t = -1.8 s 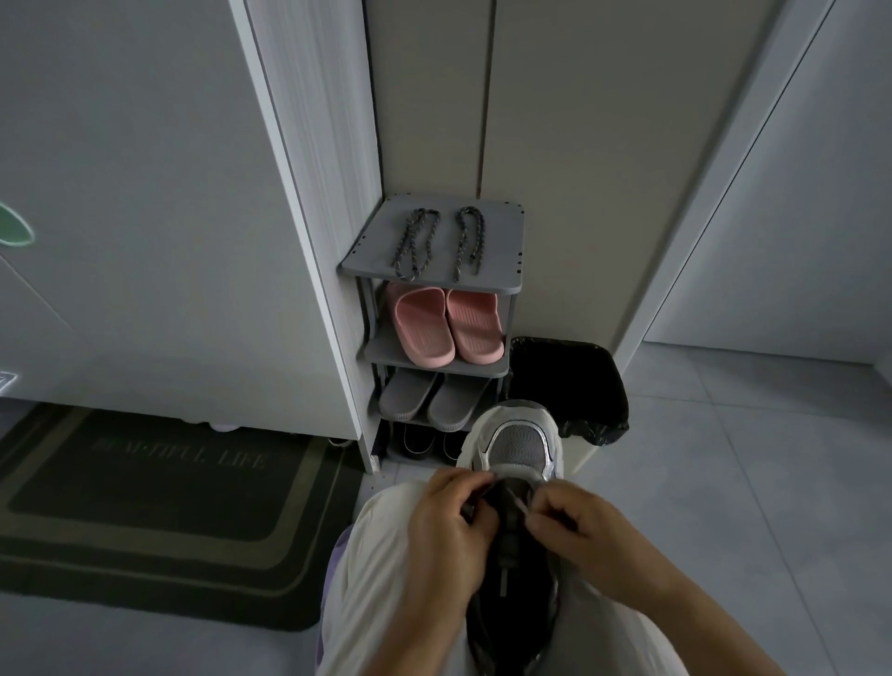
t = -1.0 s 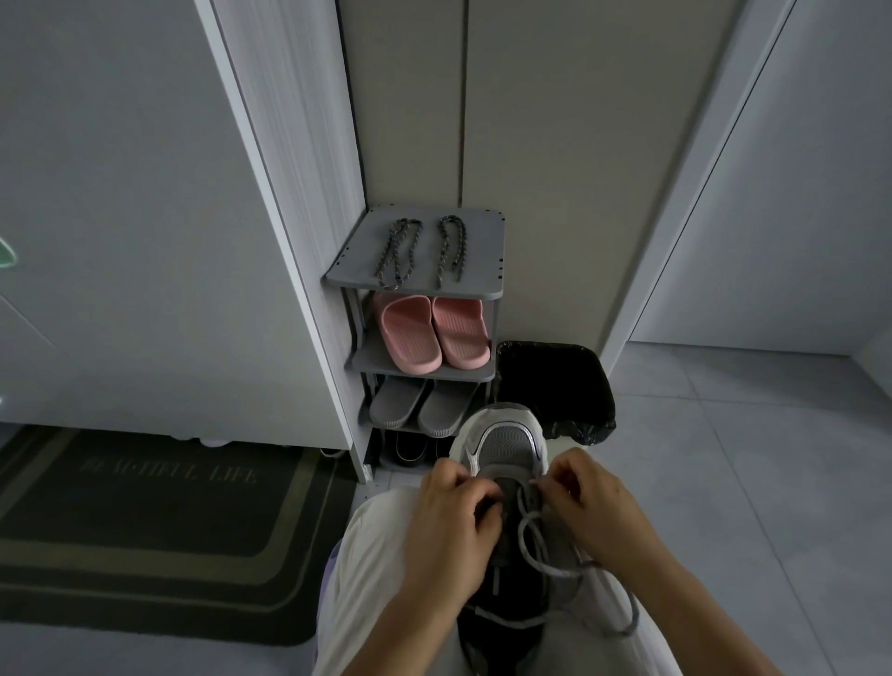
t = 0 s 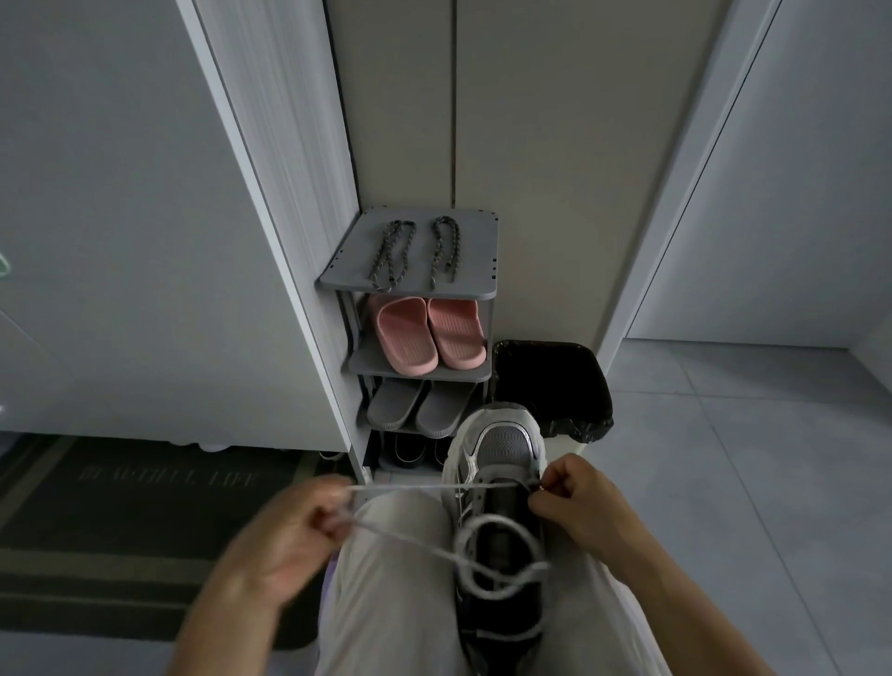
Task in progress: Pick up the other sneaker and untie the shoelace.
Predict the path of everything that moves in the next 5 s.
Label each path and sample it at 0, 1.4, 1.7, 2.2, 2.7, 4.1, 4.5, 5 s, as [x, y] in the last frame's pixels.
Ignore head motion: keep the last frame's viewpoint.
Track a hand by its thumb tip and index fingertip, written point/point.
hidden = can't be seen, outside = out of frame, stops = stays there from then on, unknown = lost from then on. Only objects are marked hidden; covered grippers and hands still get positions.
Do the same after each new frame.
light gray shoelace: [467, 544] [477, 448] [491, 440] [417, 492] [428, 470] [566, 514] [508, 429] [537, 429]
left hand: [356, 507]/[335, 504] [514, 493]/[511, 457] [509, 470]/[493, 466] [410, 485]/[401, 482] [516, 503]/[501, 490] [459, 499]/[468, 467] [518, 431]/[523, 411] [450, 450]/[451, 434]
right hand: [527, 498]/[539, 487] [520, 511]/[532, 473] [521, 513]/[538, 465] [531, 493]/[527, 476] [532, 476]/[524, 475] [606, 525]/[626, 545] [483, 509]/[487, 451] [575, 426]/[570, 449]

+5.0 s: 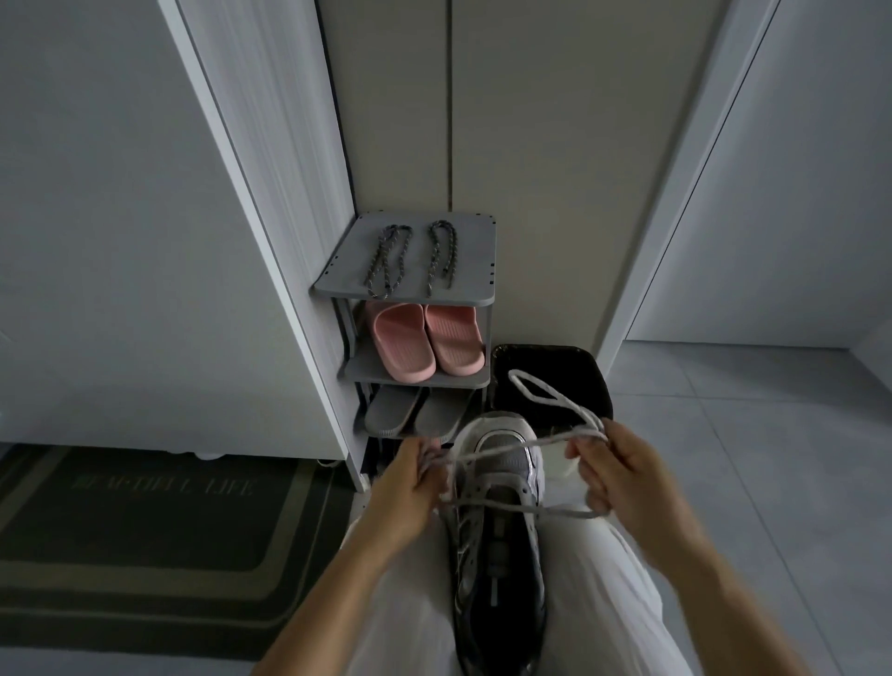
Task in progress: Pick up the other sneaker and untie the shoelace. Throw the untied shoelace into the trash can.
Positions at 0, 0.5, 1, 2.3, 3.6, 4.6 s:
gray and silver sneaker: [498, 544] [499, 544] [498, 540] [451, 557] stops
light gray shoelace: [537, 440] [511, 479] [568, 460] [585, 388] [578, 364] hidden
left hand: [447, 462]/[448, 445] [473, 485]/[474, 473] [513, 554]/[466, 458] [440, 540]/[436, 530] [474, 546]/[478, 527] [435, 484]/[439, 451]
right hand: [576, 438]/[571, 461] [531, 506]/[563, 533] [538, 461]/[527, 484] [563, 383]/[566, 387] [563, 354]/[565, 362] [569, 408]/[566, 398]

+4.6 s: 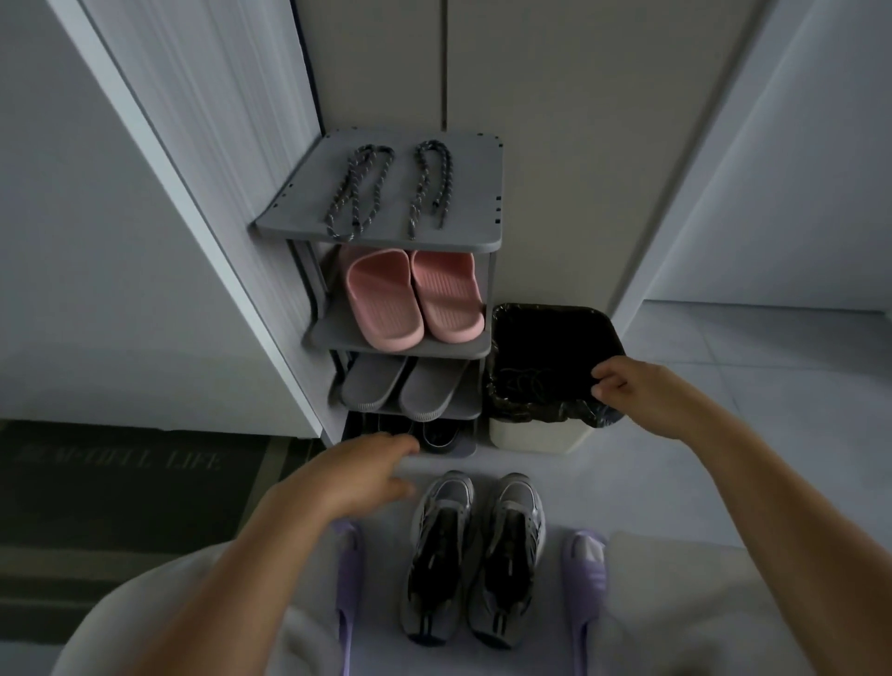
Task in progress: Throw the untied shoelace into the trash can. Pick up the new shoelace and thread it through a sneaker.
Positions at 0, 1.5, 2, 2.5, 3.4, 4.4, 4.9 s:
gray and silver sneaker: [507, 559] [507, 559] [507, 559] [507, 559] [507, 559] [514, 553] [502, 510]
dark speckled shoelace: [431, 183] [431, 183] [431, 183] [437, 168] [563, 391] [687, 387] [648, 366]
left hand: [420, 482]/[426, 439] [429, 462]/[423, 422] [464, 487]/[465, 457] [465, 184]/[418, 179] [583, 357]/[597, 352] [491, 532]/[486, 530] [460, 508]/[461, 486]
right hand: [592, 386]/[587, 372] [607, 375]/[598, 377] [612, 367]/[607, 367] [558, 362]/[555, 363] [609, 310]/[546, 339] [647, 347]/[633, 368] [617, 327]/[592, 353]

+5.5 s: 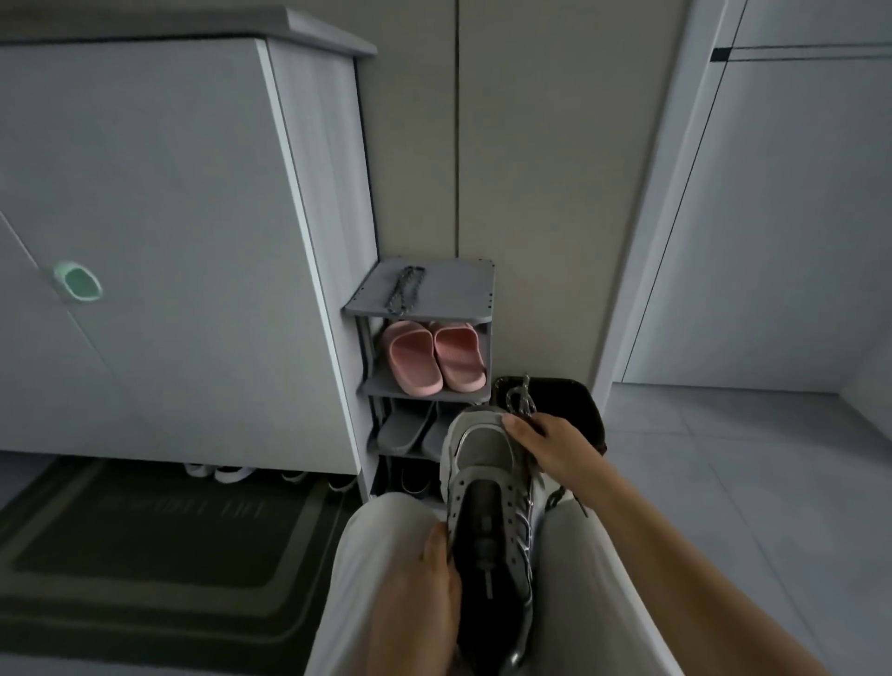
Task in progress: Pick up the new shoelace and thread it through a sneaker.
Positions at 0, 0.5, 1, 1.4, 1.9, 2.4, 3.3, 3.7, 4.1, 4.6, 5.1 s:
dark speckled shoelace: [530, 425] [534, 379] [521, 375] [550, 435] [514, 440] [504, 426] [467, 418] [448, 448] [493, 434] [499, 442] [497, 444]
left hand: [441, 525]/[425, 547] [475, 519]/[459, 482] [526, 469]/[530, 467] [437, 449]/[451, 446] [433, 420]/[420, 391] [479, 446]/[490, 455] [460, 438]/[463, 426] [444, 463]/[446, 453] [453, 467]/[451, 465] [457, 468]/[455, 468] [461, 474]/[460, 469]
right hand: [500, 413]/[522, 446] [532, 354]/[526, 381] [532, 343]/[507, 361] [586, 375]/[555, 386] [585, 385]/[583, 409] [491, 417]/[482, 418] [444, 421]/[456, 426] [432, 426]/[451, 443] [468, 495]/[461, 488] [469, 502]/[460, 490] [474, 500]/[475, 489]

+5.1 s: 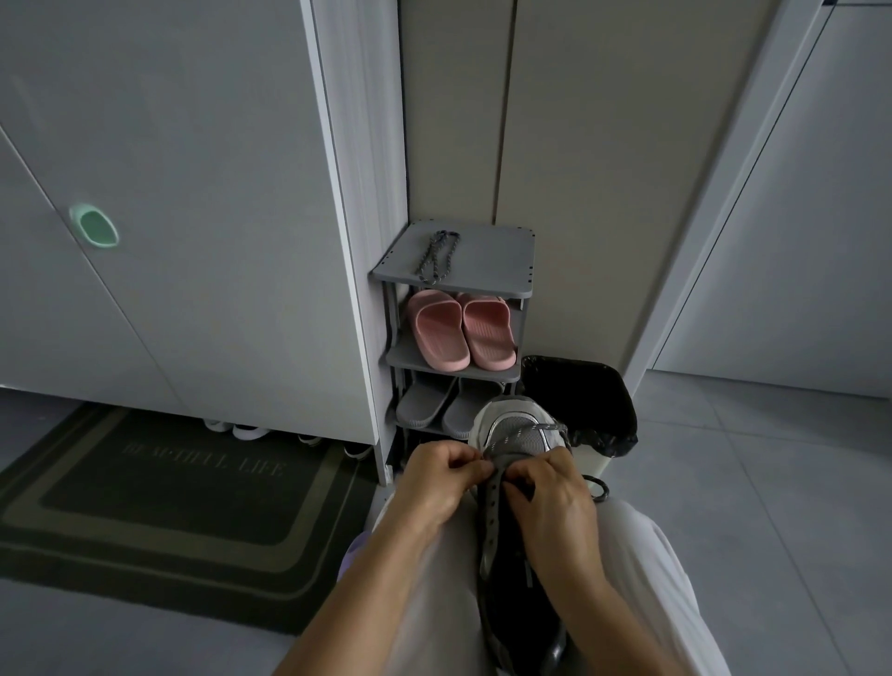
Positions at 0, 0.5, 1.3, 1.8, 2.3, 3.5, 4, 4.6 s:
gray and silver sneaker: [516, 537] [517, 534] [523, 538] [531, 547] [526, 542] stops
dark speckled shoelace: [534, 435] [536, 434] [554, 451] [579, 475] [524, 470] [469, 479] [499, 441] [478, 480]
left hand: [492, 464]/[490, 458] [490, 461]/[488, 455] [504, 453]/[497, 457] [570, 524]/[571, 497] [522, 525]/[515, 526] [429, 494]/[392, 522] [533, 472]/[507, 464] [461, 479]/[450, 490]
right hand: [505, 493]/[507, 482] [504, 486]/[506, 479] [516, 519]/[530, 527] [623, 553]/[624, 564] [553, 464]/[557, 458] [511, 427]/[522, 430] [516, 447]/[509, 440] [516, 454]/[510, 440]

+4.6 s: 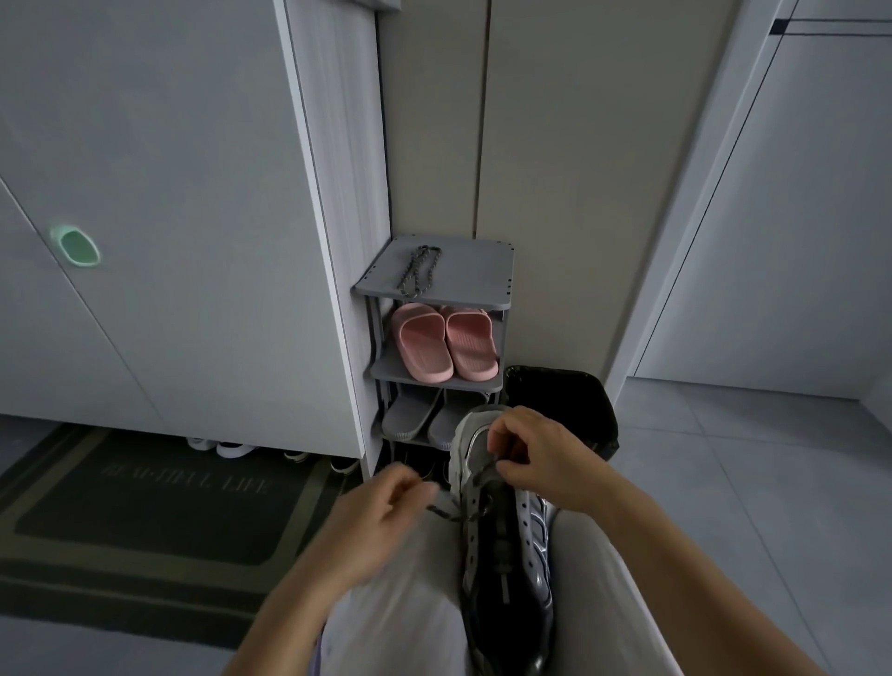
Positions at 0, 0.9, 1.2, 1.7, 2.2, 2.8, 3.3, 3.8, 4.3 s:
dark speckled shoelace: [457, 488] [475, 431] [517, 395] [547, 429] [530, 427] stops
left hand: [440, 486]/[431, 498] [502, 446]/[507, 444] [436, 420]/[423, 416] [483, 443]/[496, 454] [530, 483]/[537, 490] [524, 496]/[524, 466] stops
right hand: [495, 461]/[488, 447] [476, 435]/[478, 413] [586, 398]/[591, 419] [649, 333]/[630, 349] [518, 516]/[514, 504] [541, 484]/[547, 487] [533, 473]/[536, 480] [540, 477]/[540, 486] [530, 480]/[532, 484]

